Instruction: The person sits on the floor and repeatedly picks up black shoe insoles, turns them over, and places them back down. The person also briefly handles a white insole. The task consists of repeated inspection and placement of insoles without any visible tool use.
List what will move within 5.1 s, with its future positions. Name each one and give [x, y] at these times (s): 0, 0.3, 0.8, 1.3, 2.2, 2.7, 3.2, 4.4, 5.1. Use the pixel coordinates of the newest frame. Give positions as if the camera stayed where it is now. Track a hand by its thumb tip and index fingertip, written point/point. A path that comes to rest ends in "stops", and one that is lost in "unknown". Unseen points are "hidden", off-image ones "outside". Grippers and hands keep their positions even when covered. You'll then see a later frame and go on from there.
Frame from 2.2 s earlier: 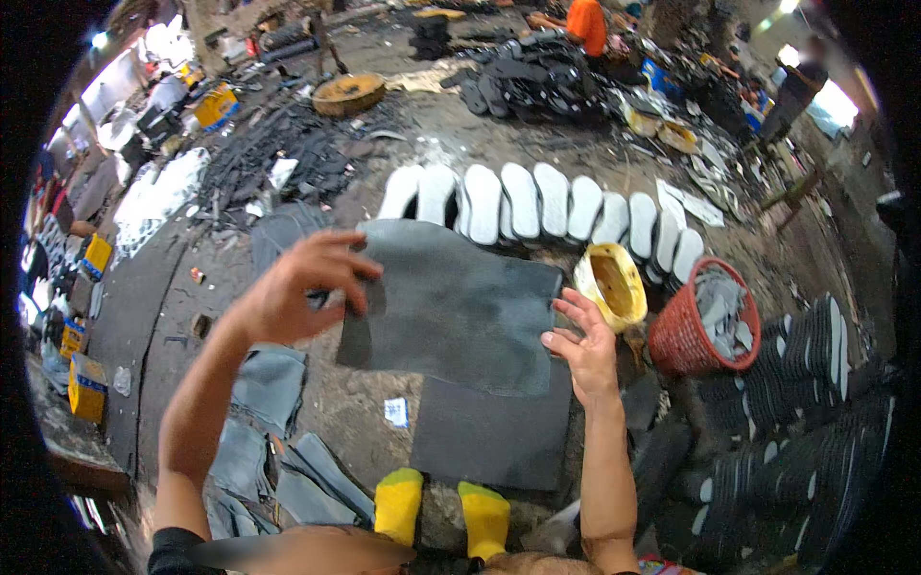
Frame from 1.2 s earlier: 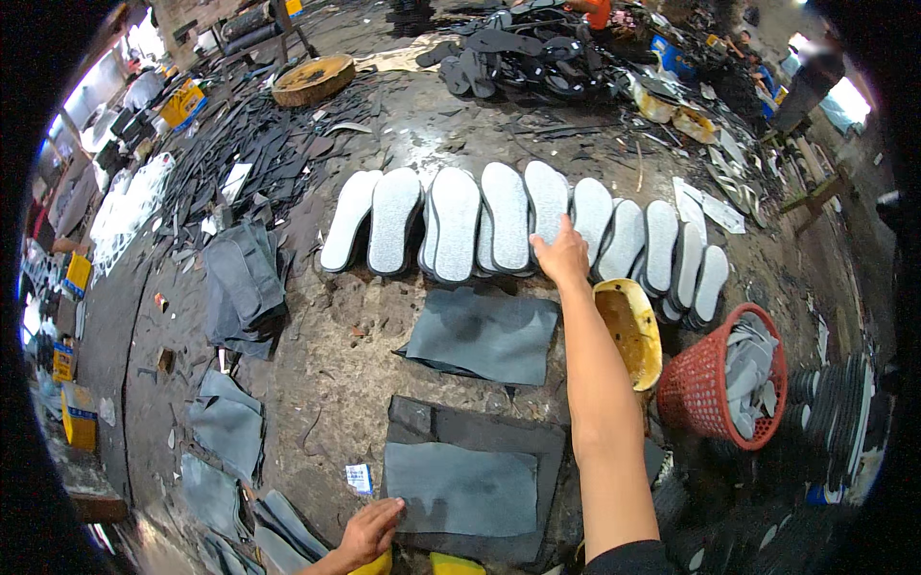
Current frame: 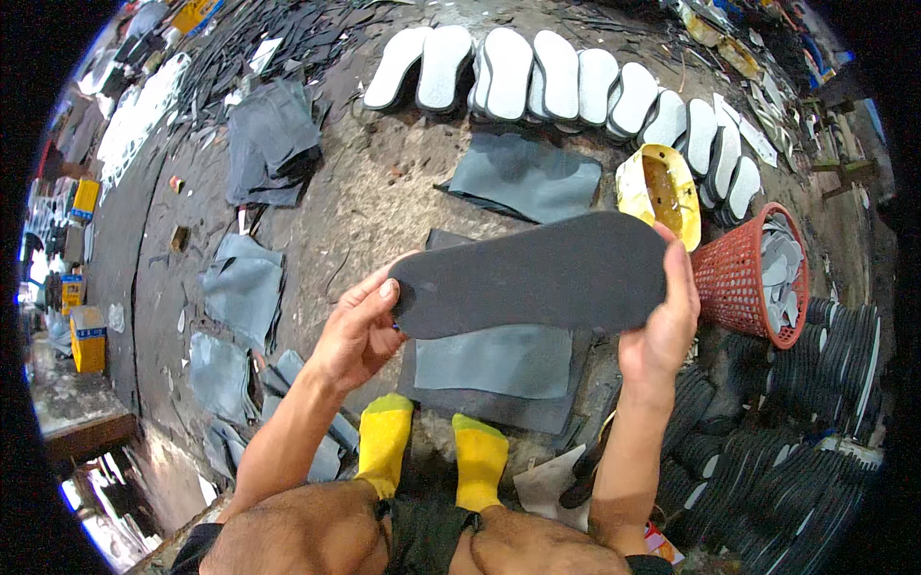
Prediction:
grey and black fabric sheet: [492, 359] [492, 359] [492, 359] [492, 359] [492, 359] [551, 323] [551, 319] [506, 396] [476, 384]
black and white insole: [530, 279] [504, 366] [494, 367] [492, 370] [506, 369] [515, 325] [528, 335] [497, 401] [433, 395]
left hand: [396, 291]/[411, 257] [428, 341]/[440, 331] [422, 362]/[420, 352] [421, 363]/[418, 352] [476, 384]/[492, 359] [488, 381]/[497, 310] [469, 377]/[500, 338] [447, 446]/[469, 399] [436, 382]/[436, 306]
right hand: [679, 247]/[654, 222] [597, 323]/[574, 310] [563, 375]/[575, 353] [562, 375]/[574, 352] [606, 376]/[622, 368] [569, 370]/[584, 351] [562, 389]/[585, 352] [579, 367]/[593, 353] [525, 367]/[544, 277]

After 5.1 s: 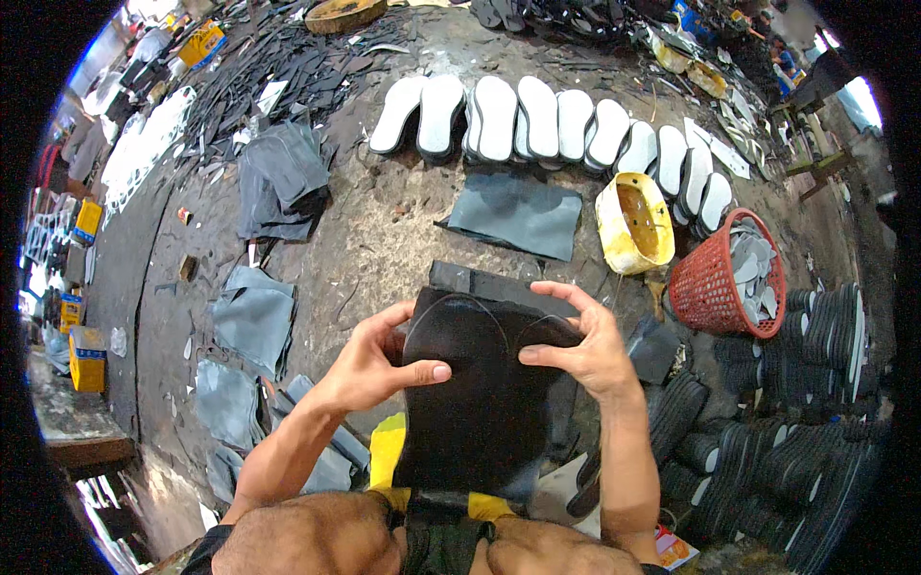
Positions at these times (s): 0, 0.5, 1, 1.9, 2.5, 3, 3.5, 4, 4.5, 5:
grey and black fabric sheet: [482, 388] [530, 377] [522, 392] [500, 381] [500, 381] [500, 381] [511, 363] [499, 378] stops
black and white insole: [449, 385] [523, 335] [538, 353] [511, 338] stops
black and white insole: [671, 160] [671, 160] [671, 160] [675, 109] [540, 292] [541, 326] [663, 358] [547, 374] [506, 391] [507, 390]
left hand: [449, 378]/[446, 316] [433, 304]/[437, 275] [494, 378]/[521, 345] [430, 388]/[429, 354] [436, 298]/[443, 282] [446, 304]/[455, 295] [483, 391]/[493, 378] [455, 356]/[455, 342] [437, 376]/[436, 367] [438, 378]/[435, 366]
right hand: [525, 362]/[536, 288] [478, 437]/[474, 411] [643, 214]/[646, 208] [675, 130]/[667, 132] [645, 249]/[631, 242] [650, 297]/[637, 300] [707, 371]/[723, 367] [617, 372]/[632, 355] [565, 395]/[576, 376] [561, 394]/[572, 377]

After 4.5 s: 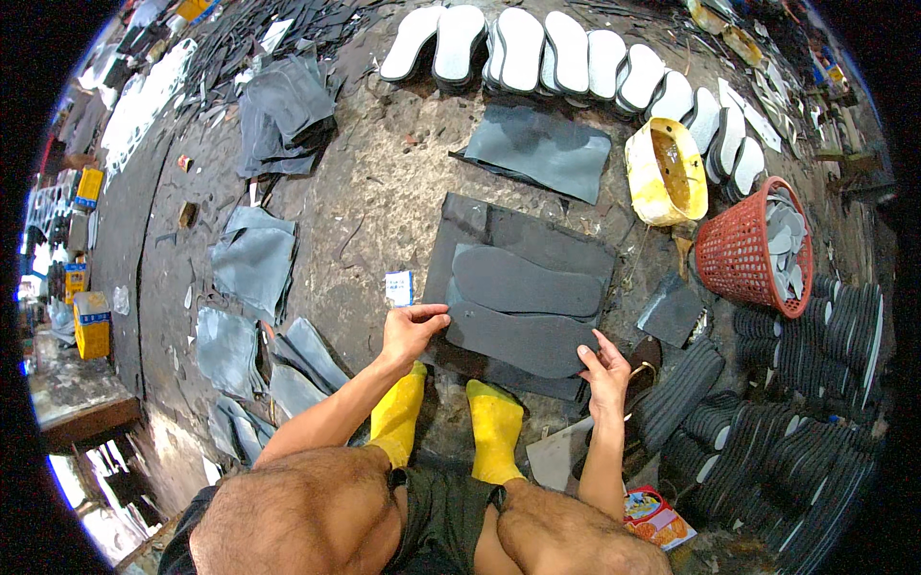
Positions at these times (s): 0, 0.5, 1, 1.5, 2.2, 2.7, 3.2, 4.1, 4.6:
grey and black fabric sheet: [522, 312] [522, 312] [522, 312] [540, 308] [641, 240] [588, 265] [596, 347] [564, 357] [506, 358]
black and white insole: [527, 283] [527, 283] [527, 283] [527, 283] [631, 287] [611, 298] [555, 366] [564, 377] [554, 382]
black and white insole: [520, 339] [521, 339] [530, 341] [546, 336] [565, 231] [539, 247] [601, 249] [531, 290] [478, 348]
left hand: [446, 320]/[445, 310] [447, 322]/[444, 309] [498, 362]/[511, 340] [510, 353]/[527, 318] [515, 329]/[522, 272] [507, 335]/[509, 256] [479, 367]/[500, 303] [459, 390]/[485, 338] [479, 319]/[489, 266]
right hand: [581, 348]/[594, 329] [576, 347]/[589, 329] [574, 343]/[595, 328] [646, 361]/[647, 356] [631, 323]/[663, 277] [606, 336]/[642, 293] [634, 304]/[667, 291] [647, 298]/[669, 281] [613, 256]/[641, 217]

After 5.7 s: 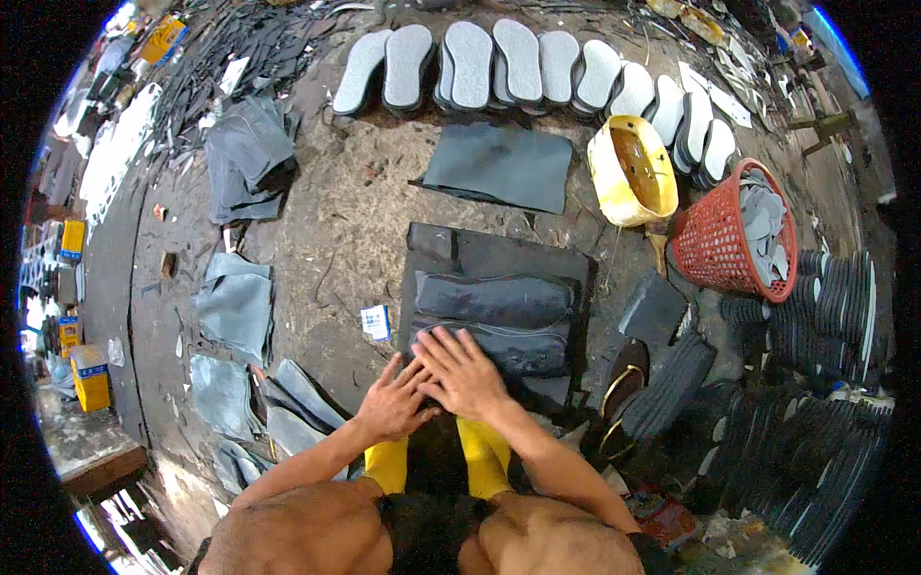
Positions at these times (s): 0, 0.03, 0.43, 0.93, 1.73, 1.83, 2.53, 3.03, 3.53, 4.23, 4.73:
grey and black fabric sheet: [492, 322] [493, 324] [489, 323] [487, 331] [237, 152] stops
grey and black fabric sheet: [498, 167] [498, 167] [498, 167] [498, 167] [498, 167] [498, 167] [563, 160] [635, 182] [504, 314] [484, 324] [479, 298]
left hand: [429, 412]/[432, 376] [434, 412]/[438, 373] [434, 398]/[438, 363] [417, 349]/[424, 356] [319, 216]/[318, 208] [392, 221]/[387, 207] [421, 210]/[426, 199] [439, 234]/[443, 222] [437, 345]/[429, 313] [413, 337]/[417, 318] [407, 341]/[414, 307]
right hand: [422, 382]/[421, 339] [435, 383]/[435, 340] [537, 337]/[549, 302] [559, 339]/[571, 332] [548, 252]/[549, 243] [519, 215]/[517, 206] [600, 164]/[597, 164] [681, 217]/[676, 196] [529, 342]/[540, 324] [489, 318]/[506, 261] [560, 275]/[568, 259]

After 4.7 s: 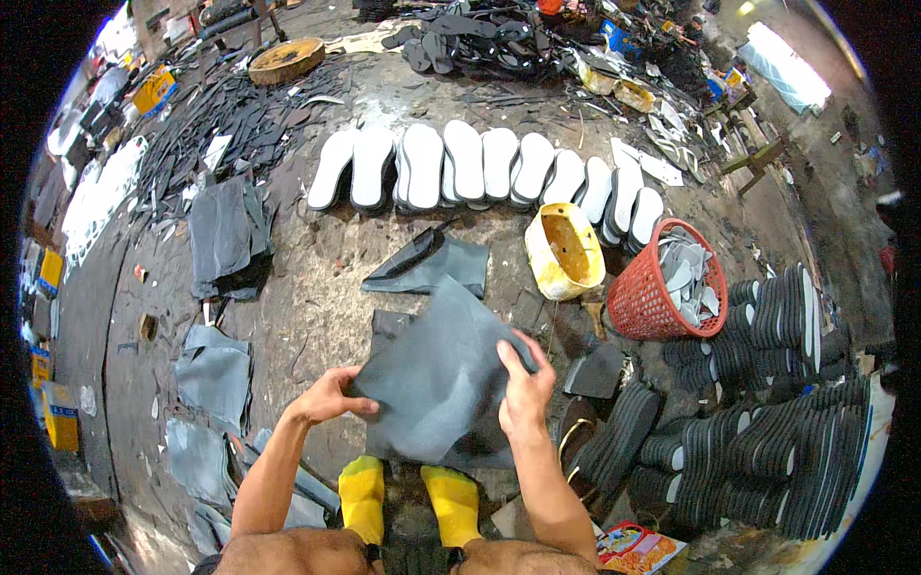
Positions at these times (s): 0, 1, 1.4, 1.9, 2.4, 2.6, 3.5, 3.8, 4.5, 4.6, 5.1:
grey and black fabric sheet: [436, 371] [424, 387] [424, 387] [424, 387] [424, 387] [424, 387] [424, 387] [424, 387] [462, 380] [470, 370] [466, 372]
black and white insole: [463, 160] [466, 153] [472, 152] [438, 335] [436, 419] [433, 421] [444, 422] [444, 421] [435, 372] [442, 366] [432, 370]
left hand: [376, 410]/[380, 382] [373, 422]/[371, 400] [381, 354]/[377, 338] [348, 362]/[350, 348] [369, 427]/[367, 422] [370, 429]/[367, 422] [425, 445]/[435, 423] [424, 443]/[433, 423] [422, 418]/[428, 380] [420, 416]/[431, 380] [410, 420]/[416, 377]
right hand: [502, 346]/[508, 333] [465, 181]/[501, 158] [451, 189]/[450, 163] [549, 310]/[537, 292] [494, 417]/[503, 395] [494, 421]/[504, 403] [490, 420]/[504, 405] [511, 419]/[532, 402] [501, 402]/[503, 391] [506, 398]/[507, 387] [475, 427]/[496, 386]

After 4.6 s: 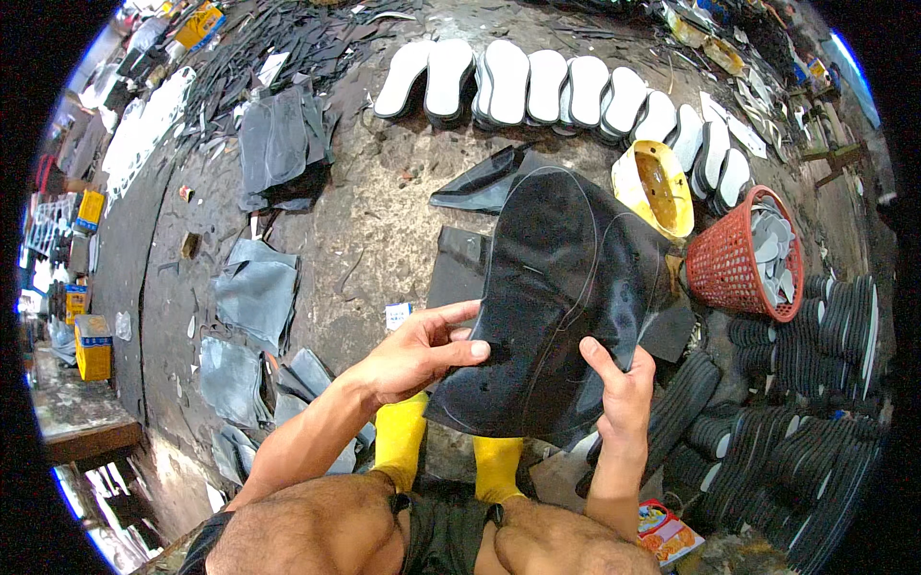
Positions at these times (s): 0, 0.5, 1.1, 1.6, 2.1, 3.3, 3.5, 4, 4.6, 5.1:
grey and black fabric sheet: [550, 305] [546, 307] [504, 346] [502, 368] [469, 392] [476, 323] [476, 327] [519, 375] [516, 355] [503, 341]
black and white insole: [525, 295] [517, 297] [492, 330] [489, 352] [463, 384] [446, 323] [446, 321] [467, 348] [512, 319] [505, 312]
left hand: [488, 351]/[504, 310] [476, 354]/[486, 305] [485, 392]/[500, 339] [471, 408]/[490, 360] [470, 355]/[488, 323] [469, 327]/[432, 268] [465, 322]/[427, 267] [445, 356]/[455, 322] [465, 370]/[479, 346] [440, 388]/[452, 359]
right hand: [585, 343]/[587, 331] [549, 372]/[578, 327] [557, 304]/[581, 254] [570, 296]/[581, 283] [536, 286]/[544, 279] [538, 359]/[564, 280] [539, 346]/[558, 285] [585, 353]/[596, 317] [551, 347]/[543, 296] [682, 152]/[693, 148]

